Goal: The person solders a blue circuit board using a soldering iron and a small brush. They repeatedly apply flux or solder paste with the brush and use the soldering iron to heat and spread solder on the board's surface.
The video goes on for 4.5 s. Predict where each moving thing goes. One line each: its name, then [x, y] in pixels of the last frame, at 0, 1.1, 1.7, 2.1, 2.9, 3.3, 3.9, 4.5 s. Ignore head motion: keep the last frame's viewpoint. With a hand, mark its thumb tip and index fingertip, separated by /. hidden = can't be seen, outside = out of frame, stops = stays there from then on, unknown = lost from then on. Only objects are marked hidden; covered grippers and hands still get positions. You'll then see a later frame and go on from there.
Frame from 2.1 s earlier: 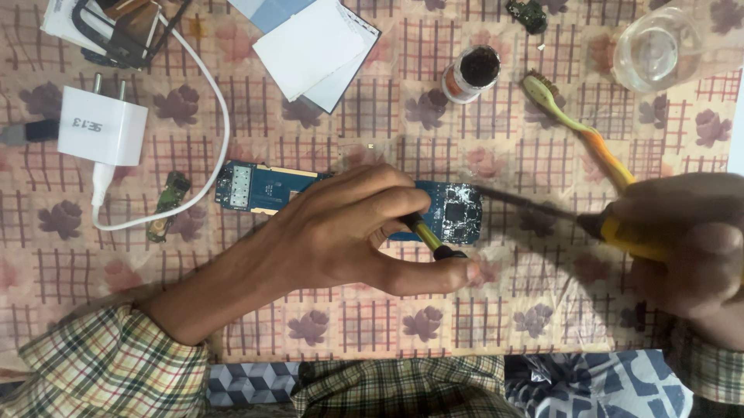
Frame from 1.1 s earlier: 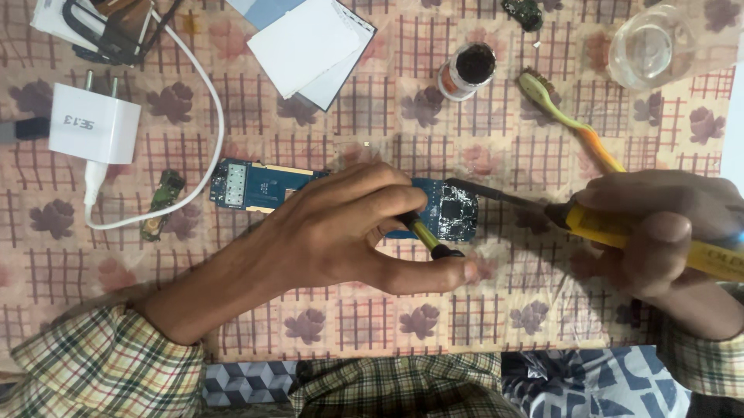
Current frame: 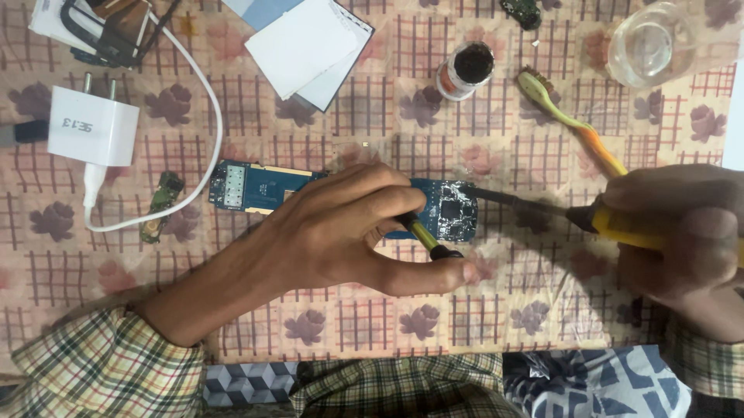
yellow soldering iron: [616, 225] [599, 221] [601, 235] [724, 199] [691, 213] [677, 215] [676, 212] [669, 208]
black and green screwdriver-like tool: [415, 226] [414, 226] [410, 223] [390, 167] [403, 176] [418, 187] [415, 180] [412, 183]
blue circuit board with black chip: [423, 210] [424, 209] [424, 233] stops
left hand: [424, 211]/[462, 283] [425, 215]/[461, 282] [396, 221]/[421, 200] [400, 166]/[376, 153] [392, 168]/[385, 179] [401, 185]/[424, 185] [397, 182]/[419, 178] [400, 184]/[415, 181]
right hand: [593, 224]/[624, 202] [601, 237]/[632, 230] [670, 215]/[618, 214] [691, 179]/[661, 189] [686, 209]/[665, 205] [680, 218]/[663, 207] [659, 203]/[656, 183] [666, 213]/[669, 187]

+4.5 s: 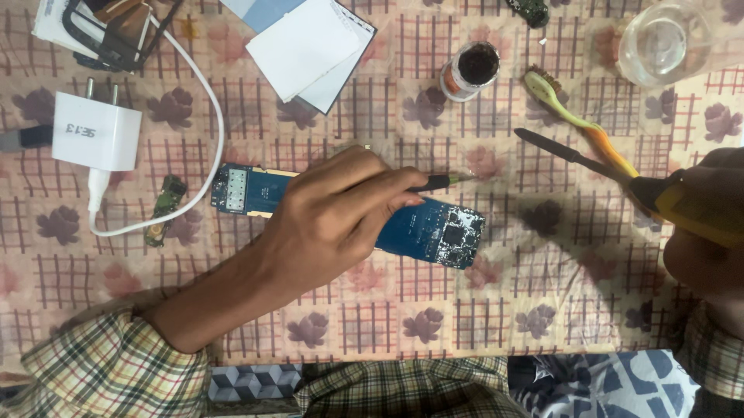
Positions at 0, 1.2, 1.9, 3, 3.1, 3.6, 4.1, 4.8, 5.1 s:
yellow soldering iron: [680, 204] [677, 207] [677, 203] [669, 209] [669, 211] [643, 208] [620, 248] [622, 241] [627, 237]
black and green screwdriver-like tool: [412, 185] [413, 184] [408, 174] [418, 194] [418, 195] [413, 200] [371, 215] [378, 248] [385, 241]
blue circuit board with black chip: [424, 230] [424, 230] [424, 230] [424, 230] [424, 230] [424, 230] [424, 230] [421, 215] [427, 203]
left hand: [399, 186]/[414, 182] [418, 198]/[413, 182] [396, 182]/[404, 171] [412, 196]/[415, 189] [416, 200]/[416, 191] [408, 206]/[422, 205] [387, 203]/[401, 208] [416, 273]/[440, 179] [410, 256]/[437, 172]
right hand: [677, 209]/[681, 183] [675, 207]/[681, 173] [669, 214]/[660, 184] [671, 219]/[673, 240] [678, 209]/[667, 208] [672, 218]/[661, 213] [654, 222]/[597, 219] [672, 215]/[606, 198] [690, 213]/[621, 198]

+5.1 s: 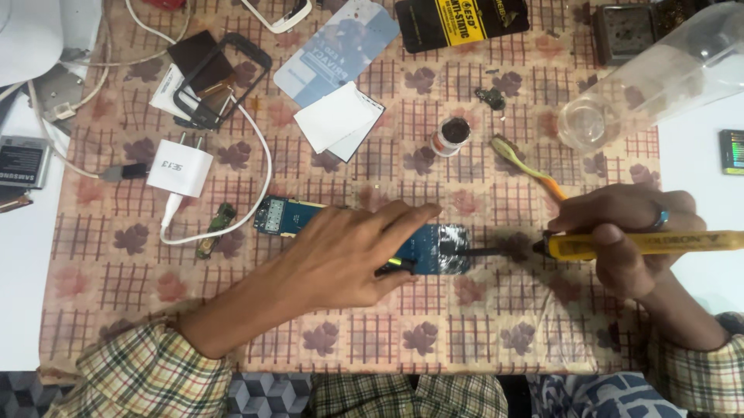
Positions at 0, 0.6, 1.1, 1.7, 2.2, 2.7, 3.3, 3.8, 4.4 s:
yellow soldering iron: [574, 246] [579, 245] [592, 237] [589, 227] [580, 239] [581, 241] stops
black and green screwdriver-like tool: [391, 264] [377, 246] [374, 209] [386, 217] [388, 226] [389, 230] [388, 226] [382, 235] [387, 232]
left hand: [412, 280]/[431, 206] [389, 245]/[412, 230] [387, 213]/[398, 224] [405, 235]/[413, 244] [409, 242]/[418, 247] [406, 244]/[420, 248] [407, 240]/[430, 205] [409, 239]/[414, 228] [415, 258]/[401, 231]
right hand: [605, 218]/[569, 222] [600, 214]/[579, 226] [641, 212]/[594, 220] [620, 195]/[582, 207] [602, 209]/[576, 212] [603, 207]/[580, 218] [609, 201]/[581, 217] [598, 212]/[577, 219] [604, 211]/[586, 224]

